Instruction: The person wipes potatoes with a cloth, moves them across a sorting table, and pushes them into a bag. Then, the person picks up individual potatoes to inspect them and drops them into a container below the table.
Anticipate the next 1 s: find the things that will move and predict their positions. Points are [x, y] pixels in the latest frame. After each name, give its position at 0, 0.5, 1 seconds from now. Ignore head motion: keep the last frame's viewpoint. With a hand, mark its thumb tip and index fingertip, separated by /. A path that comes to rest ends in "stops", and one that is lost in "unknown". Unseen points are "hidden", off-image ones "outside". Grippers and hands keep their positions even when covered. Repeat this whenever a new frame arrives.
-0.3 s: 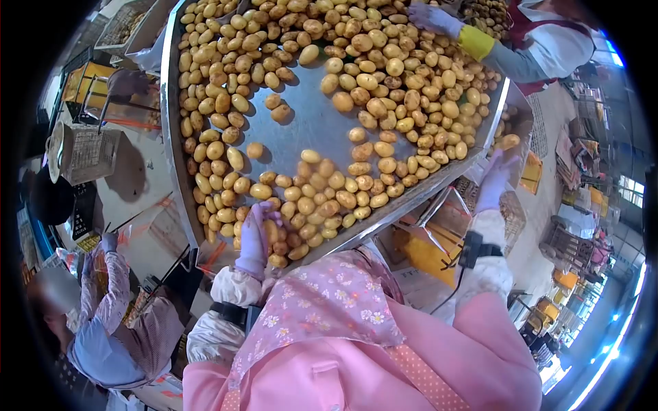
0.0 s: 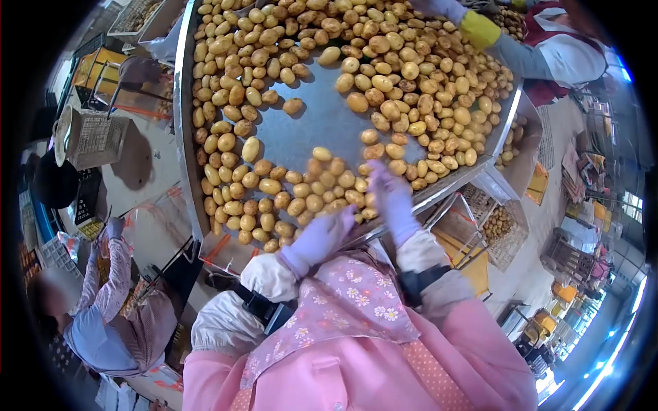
small bunch of potatoes: [323, 191] [317, 202] [291, 212]
left hand: [350, 220]/[352, 218] [309, 171]/[302, 163] [261, 179]/[262, 171]
right hand: [369, 180]/[369, 162] [339, 195]/[328, 189] [314, 196]/[307, 190]

